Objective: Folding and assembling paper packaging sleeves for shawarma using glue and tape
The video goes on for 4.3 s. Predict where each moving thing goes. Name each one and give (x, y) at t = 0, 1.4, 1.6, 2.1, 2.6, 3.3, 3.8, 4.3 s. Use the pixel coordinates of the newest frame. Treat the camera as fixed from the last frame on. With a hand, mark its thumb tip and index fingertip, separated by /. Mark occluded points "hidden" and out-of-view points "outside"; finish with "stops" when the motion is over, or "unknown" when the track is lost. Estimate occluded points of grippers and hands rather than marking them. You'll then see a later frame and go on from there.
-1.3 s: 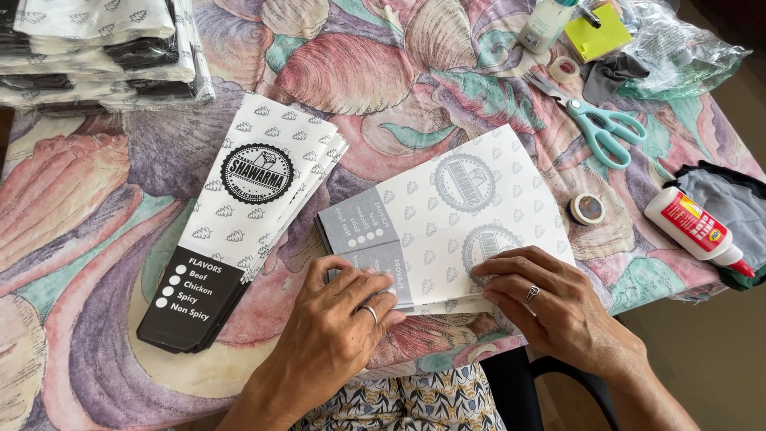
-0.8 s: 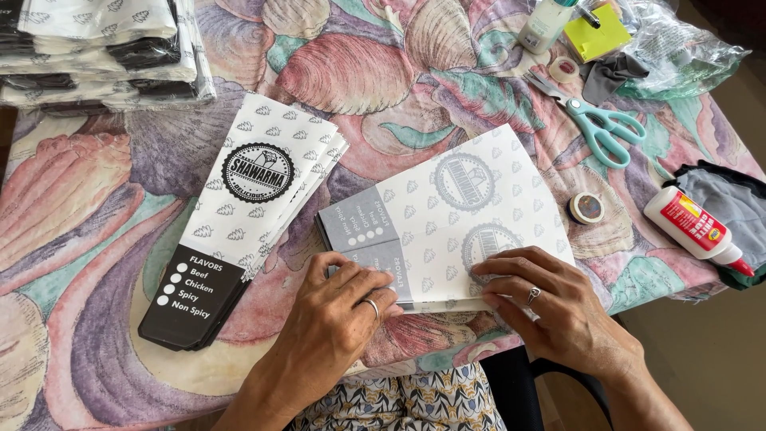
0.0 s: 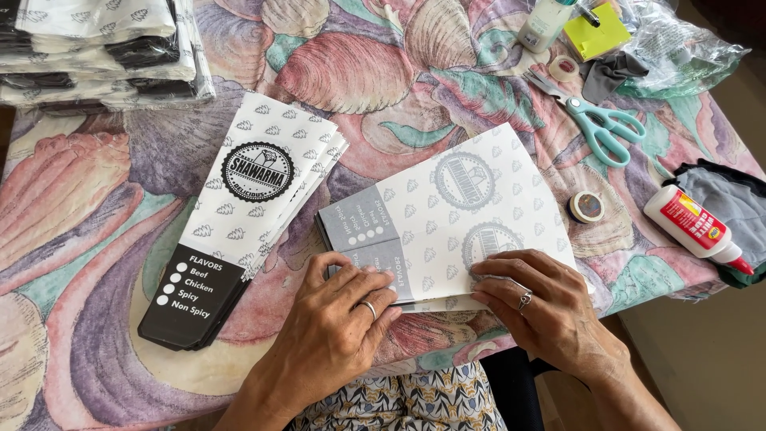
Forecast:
left hand: (402, 304)/(395, 293) (377, 321)/(374, 294) (362, 311)/(357, 299) (362, 306)/(356, 296) (359, 294)/(352, 302) (367, 308)/(358, 296) (361, 297)/(354, 303) (354, 287)/(342, 300)
right hand: (481, 296)/(477, 284) (418, 307)/(415, 303) (421, 310)/(416, 297) (428, 293)/(419, 298) (416, 284)/(418, 289) (429, 294)/(419, 297) (416, 290)/(427, 295) (414, 289)/(432, 293)

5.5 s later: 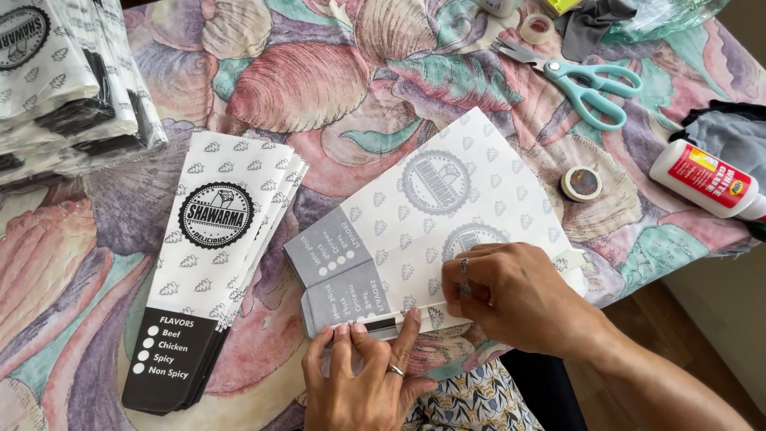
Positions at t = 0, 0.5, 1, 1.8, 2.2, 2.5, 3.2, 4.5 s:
small round white jar with dark top: (580, 183) (580, 183) (580, 183) (580, 183) (580, 183) (570, 207) (510, 299) (528, 292)
left hand: (436, 384)/(414, 311) (363, 340)/(451, 301) (376, 333)/(467, 298) (357, 337)/(463, 297) (360, 336)/(462, 299) (360, 335)/(464, 297) (364, 330)/(467, 291) (390, 327)/(421, 308)
right hand: (455, 300)/(457, 308) (510, 297)/(510, 294) (489, 298)/(512, 295) (541, 292)/(559, 271) (588, 234)/(583, 231) (561, 229)/(577, 220) (528, 322)/(512, 302) (532, 320)/(532, 296)

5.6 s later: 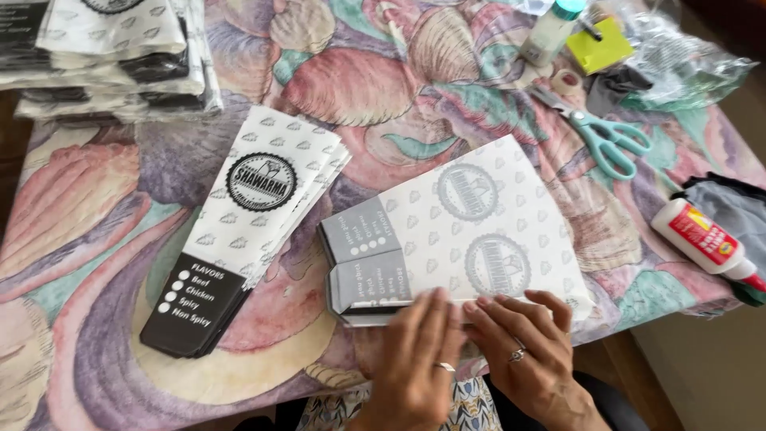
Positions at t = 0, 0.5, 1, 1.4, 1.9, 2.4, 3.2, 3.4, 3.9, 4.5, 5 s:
printed shawarma paper sleeve: (457, 237) (454, 240) (455, 240) (455, 240) (452, 240) (457, 239) (492, 152) (445, 222) (454, 232) (458, 250) (463, 257)
left hand: (468, 335)/(458, 306) (443, 336)/(435, 313) (441, 327)/(428, 300) (305, 325)/(306, 295) (340, 321)/(341, 337) (400, 310)/(409, 290) (431, 333)/(415, 301) (417, 315)/(407, 287) (444, 335)/(405, 281) (445, 329)/(405, 282) (384, 294)/(385, 273)
right hand: (470, 326)/(468, 307) (472, 324)/(467, 313) (470, 329)/(470, 315) (475, 313)/(468, 306) (473, 309)/(466, 307) (472, 314)/(469, 301) (490, 265)/(493, 269) (449, 290)/(448, 286) (425, 159)/(420, 154) (451, 288)/(441, 284) (453, 295)/(439, 286)

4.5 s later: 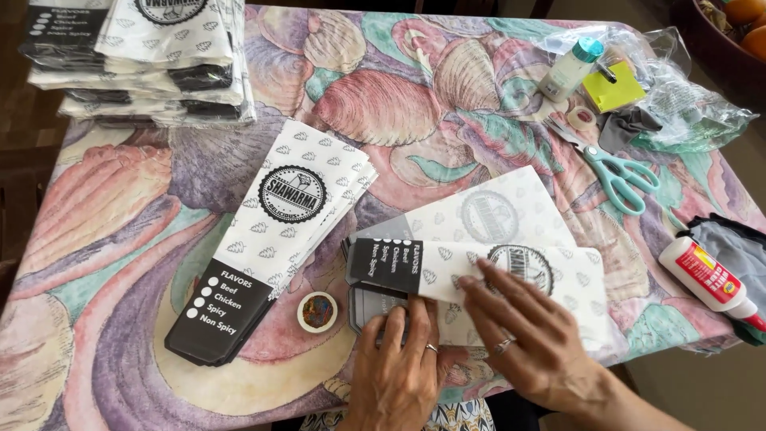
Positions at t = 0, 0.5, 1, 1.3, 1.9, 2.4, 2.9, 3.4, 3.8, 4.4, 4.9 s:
printed shawarma paper sleeve: (481, 273) (484, 280) (480, 280) (479, 279) (478, 278) (475, 280) (473, 279) (481, 277) (465, 281) (469, 285) (470, 279)
small round white jar with dark top: (316, 311) (316, 311) (316, 311) (316, 311) (316, 311) (316, 311) (316, 311) (378, 280) (425, 256) (440, 247) (409, 230)
left hand: (467, 350)/(427, 301) (403, 311)/(408, 291) (390, 307)/(400, 297) (375, 310)/(398, 293) (389, 318)/(393, 308) (403, 308)/(401, 333) (484, 380)/(464, 291) (464, 395)/(469, 300) (433, 339)/(464, 300) (490, 368)/(464, 297) (465, 387)/(468, 292)
right hand: (472, 309)/(463, 305) (474, 316)/(461, 307) (528, 338)/(515, 325) (568, 346)/(557, 331) (555, 346)/(557, 333) (566, 346)/(558, 331) (568, 338)/(522, 324) (312, 308)/(290, 318) (433, 274)/(414, 254) (452, 267)/(437, 253) (415, 259)/(403, 250)

